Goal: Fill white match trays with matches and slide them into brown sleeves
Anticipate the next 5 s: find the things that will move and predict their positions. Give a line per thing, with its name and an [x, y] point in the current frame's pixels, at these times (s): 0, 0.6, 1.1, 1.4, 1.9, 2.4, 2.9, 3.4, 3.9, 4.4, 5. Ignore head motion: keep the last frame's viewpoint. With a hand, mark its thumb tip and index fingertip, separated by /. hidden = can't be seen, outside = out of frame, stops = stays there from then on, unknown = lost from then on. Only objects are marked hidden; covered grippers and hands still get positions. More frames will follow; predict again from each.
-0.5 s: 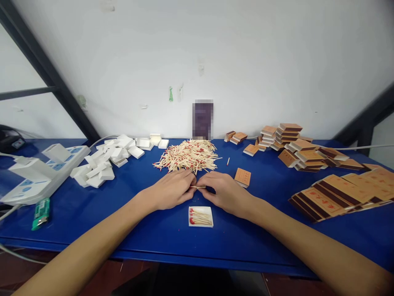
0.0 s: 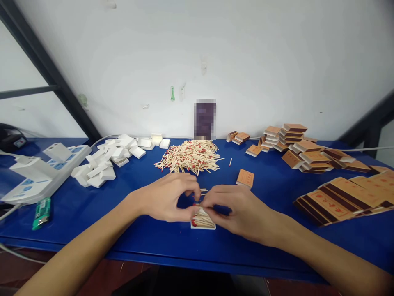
white match tray: [203, 220] [203, 220] [202, 214] [203, 214] [204, 214] [205, 214] [204, 214] [208, 208] [205, 215] [206, 217] [206, 218]
small bunch of red-tipped matches: [200, 206] [205, 218] [203, 216] hidden hidden hidden hidden hidden hidden hidden hidden
a few wooden matches: [203, 192] [200, 192] [189, 199] [189, 198] hidden hidden hidden hidden hidden hidden hidden
left hand: [197, 202]/[196, 200] [197, 192]/[194, 192] [181, 202]/[181, 202] [179, 204]/[181, 204] [198, 204]/[201, 203] [194, 202]/[194, 202] [197, 206]/[198, 207] [197, 185]/[197, 191] [195, 184]/[194, 185] [192, 181]/[197, 182] [186, 178]/[191, 178]
right hand: [207, 205]/[206, 213] [208, 220]/[211, 228] [205, 218]/[208, 225] [207, 209]/[207, 212] [215, 208]/[220, 211] [220, 214]/[223, 218] [211, 212]/[220, 217] [213, 219]/[209, 211] [212, 221]/[204, 219] [210, 222]/[203, 217] [209, 184]/[199, 181]

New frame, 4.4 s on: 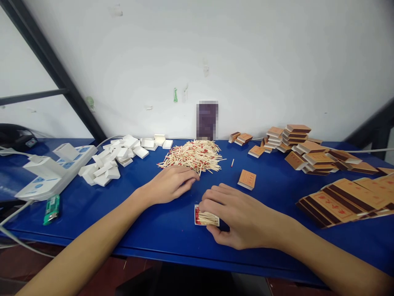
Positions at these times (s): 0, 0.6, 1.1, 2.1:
left hand: [193, 181]/[199, 182] [188, 178]/[193, 178] [189, 177]/[191, 179] [196, 200]/[194, 194]
right hand: [211, 221]/[204, 216] [211, 184]/[201, 181] [206, 182]/[203, 183] [214, 188]/[213, 193]

